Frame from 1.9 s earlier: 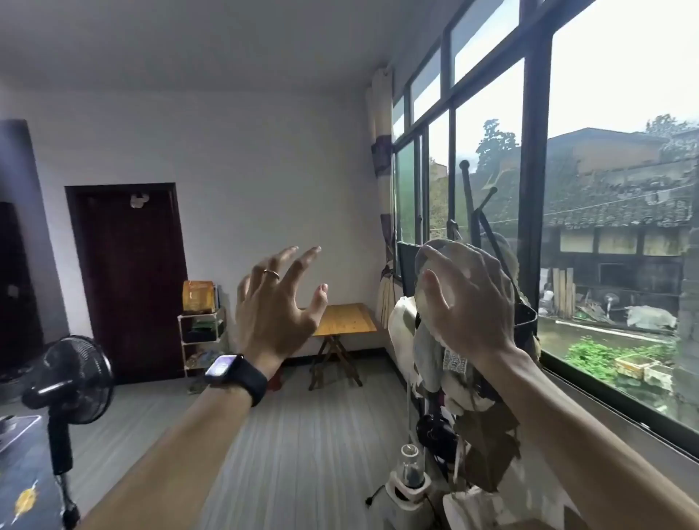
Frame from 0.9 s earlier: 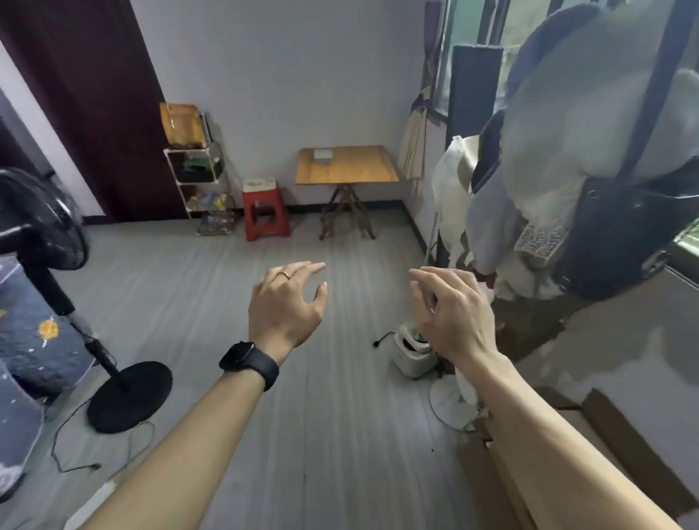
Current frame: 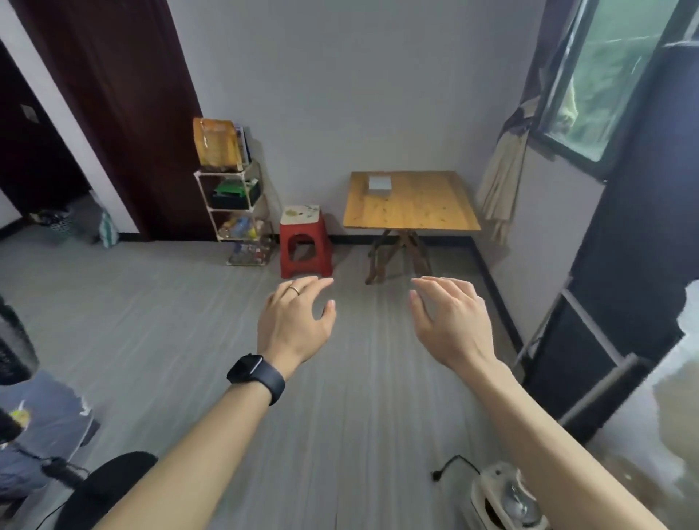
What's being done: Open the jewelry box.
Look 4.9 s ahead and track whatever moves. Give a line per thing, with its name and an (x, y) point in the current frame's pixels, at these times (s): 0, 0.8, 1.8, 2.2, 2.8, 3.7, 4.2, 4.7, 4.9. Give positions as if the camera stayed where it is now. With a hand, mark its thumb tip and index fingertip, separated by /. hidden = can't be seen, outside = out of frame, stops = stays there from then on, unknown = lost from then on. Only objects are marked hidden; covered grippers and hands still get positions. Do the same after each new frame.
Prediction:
left hand: (328, 302)/(327, 281) (293, 174)/(293, 168) (293, 140)/(296, 136) (322, 135)/(326, 131) (360, 136)/(365, 135) (385, 174)/(392, 175) (384, 178)/(391, 178) (368, 178)/(376, 176) (367, 179)/(375, 176)
right hand: (416, 295)/(413, 286) (338, 170)/(340, 170) (322, 135)/(325, 136) (347, 133)/(350, 135) (377, 137)/(381, 140) (381, 175)/(385, 181) (379, 183)/(385, 186) (367, 181)/(376, 184) (365, 188)/(375, 186)

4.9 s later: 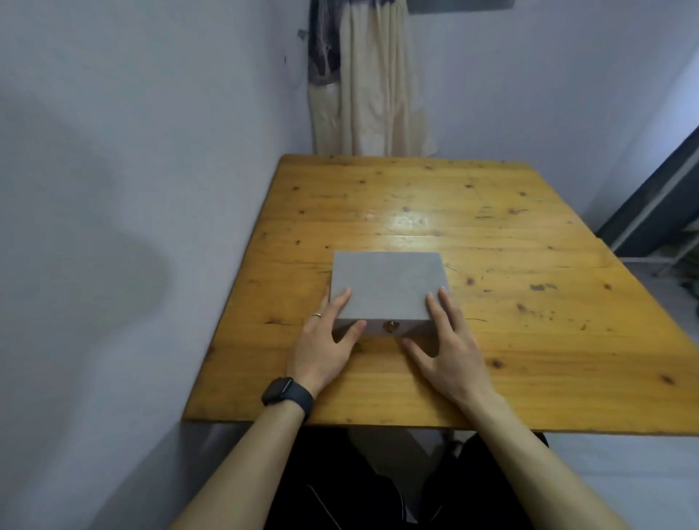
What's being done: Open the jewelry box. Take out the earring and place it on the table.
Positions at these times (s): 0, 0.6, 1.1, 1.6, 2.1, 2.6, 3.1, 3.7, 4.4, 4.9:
gray jewelry box: (390, 291) (389, 292) (390, 290) (394, 291) (395, 289) (393, 282) (389, 258) (392, 260) stops
left hand: (363, 318)/(350, 287) (360, 323)/(346, 288) (360, 322)/(346, 287) (367, 323)/(349, 287) (364, 318)/(346, 287) (359, 233)/(340, 218) (340, 208)/(331, 197) (347, 227)/(335, 207) (353, 213)/(340, 203) (348, 200)/(328, 181)
right hand: (403, 341)/(431, 294) (394, 336)/(428, 299) (394, 333)/(428, 299) (412, 324)/(459, 290) (415, 324)/(456, 292) (429, 313)/(443, 297) (439, 309)/(448, 273) (452, 314)/(450, 284) (439, 292)/(451, 269) (368, 205)/(374, 201)

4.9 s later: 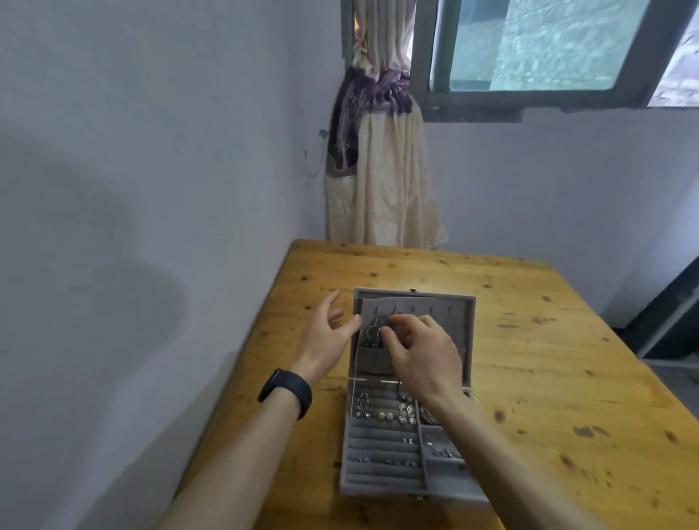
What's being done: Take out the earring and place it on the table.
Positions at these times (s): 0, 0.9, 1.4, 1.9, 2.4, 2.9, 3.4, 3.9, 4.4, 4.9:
blue feather earring: (378, 335) (384, 335) (424, 380) (466, 426) (469, 426) (550, 476) outside outside outside outside
blue feather earring: (369, 335) hidden hidden hidden (389, 339) (479, 453) outside outside outside outside
left hand: (360, 314)/(339, 289) (374, 320)/(357, 302) (384, 322)/(373, 321) (384, 299)/(382, 306) (389, 298)/(384, 297) (492, 404)/(491, 381) outside/(690, 507) (669, 495)/(662, 484) (643, 473)/(640, 469) (646, 487)/(633, 468)
right hand: (382, 326)/(388, 319) (396, 303)/(393, 308) (457, 380)/(455, 389) (447, 412)/(449, 420) (464, 396)/(461, 398) (575, 436)/(562, 432) outside (692, 500)/(684, 506) (671, 479)/(660, 477) (693, 498)/(680, 484)

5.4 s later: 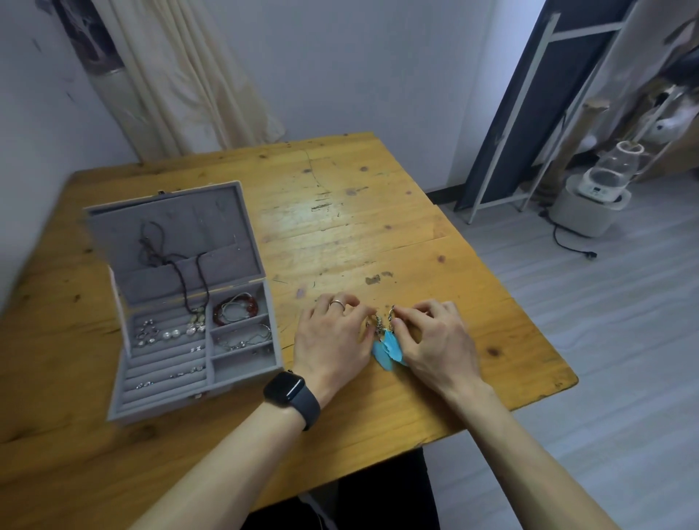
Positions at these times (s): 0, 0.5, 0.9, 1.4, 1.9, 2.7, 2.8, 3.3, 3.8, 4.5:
blue feather earring: (391, 340) (375, 349) (373, 349) (353, 347) (348, 344) (352, 336) stops
blue feather earring: (380, 346) (355, 354) (354, 356) (343, 353) (337, 350) (332, 347) stops
silver drop earring: (152, 330) (152, 330) (152, 330) (152, 330) (152, 330) (152, 330) (152, 330) hidden hidden (248, 387)
left hand: (373, 322)/(369, 312) (340, 330)/(338, 315) (340, 337)/(339, 325) (330, 334)/(326, 330) (326, 324)/(322, 320) (128, 332)/(132, 318) (128, 332)/(130, 310) (121, 335)/(125, 316) (134, 314)/(135, 314) (124, 318)/(124, 327)
right hand: (396, 322)/(396, 310) (367, 314)/(364, 300) (354, 304)/(355, 306) (352, 324)/(350, 312) (348, 321)/(346, 308) (181, 326)/(179, 312) (160, 323)/(164, 313) (139, 310)/(156, 310) (172, 308)/(173, 305) (250, 379)/(249, 377)

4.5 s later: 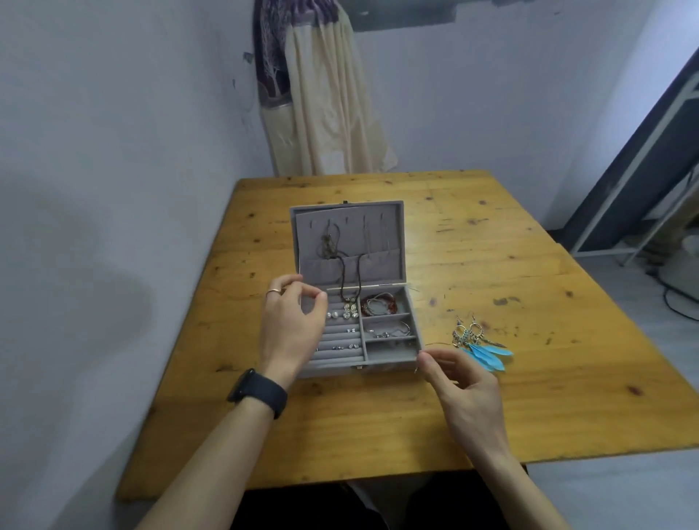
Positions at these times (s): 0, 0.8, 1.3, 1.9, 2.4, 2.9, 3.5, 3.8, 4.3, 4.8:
silver drop earring: (417, 365) (421, 382) (423, 392) (422, 390) (423, 383) stops
silver drop earring: (317, 309) (317, 309) (317, 309) (401, 393) (413, 386) stops
small stud earring: hidden (315, 317) (315, 317) (315, 317) (315, 317) (315, 317) (315, 317) (316, 317) (317, 317) (419, 386)
small stud earring: hidden (306, 317) (306, 317) (306, 317) (306, 317) (306, 317) (306, 317) (308, 318) (311, 319) (376, 393)
left hand: (321, 292)/(319, 300) (399, 379)/(392, 383) (394, 391)/(392, 382) (397, 390)/(393, 383) (406, 383)/(405, 375) (384, 373)/(382, 363) (304, 315)/(305, 300) (306, 315)/(309, 307) (309, 314)/(307, 314) (373, 396)/(372, 392)
right hand: (421, 358)/(420, 357) (419, 377)/(422, 377) (432, 393)/(430, 387) (423, 392)/(419, 380) (424, 385)/(424, 371) (421, 381)/(421, 364) (324, 316)/(323, 308) (319, 320)/(317, 317) (317, 311)/(319, 313) (418, 394)/(421, 387)

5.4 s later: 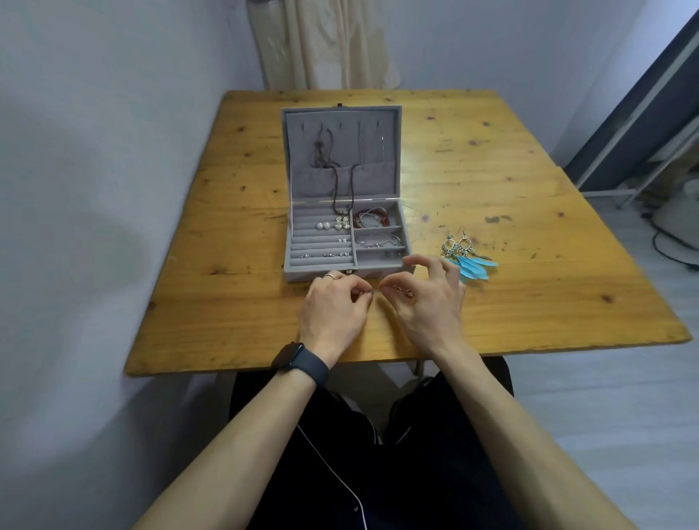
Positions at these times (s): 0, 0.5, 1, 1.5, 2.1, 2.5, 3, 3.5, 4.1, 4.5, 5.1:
white pearl earring: (327, 225) (327, 225) (327, 225) (327, 225) (327, 225) (422, 239) (449, 289) stops
white pearl earring: (320, 226) (320, 226) (320, 226) (320, 226) (321, 225) (369, 231) (437, 286) (441, 287) stops
left hand: (369, 287)/(369, 286) (363, 284)/(361, 280) (361, 283)/(359, 278) (333, 247)/(333, 246) (322, 217)/(322, 213) (373, 234)/(368, 225) (449, 278)/(442, 269) (449, 280)/(442, 271) (445, 277)/(442, 264) stops
right hand: (382, 288)/(382, 286) (377, 289)/(379, 286) (377, 289)/(375, 285) (374, 263)/(376, 255) (327, 225)/(328, 222) (416, 249)/(419, 242) (448, 293)/(449, 285) (448, 289)/(448, 283) (448, 289)/(447, 280) (446, 290)/(450, 278) (448, 294)/(456, 281)

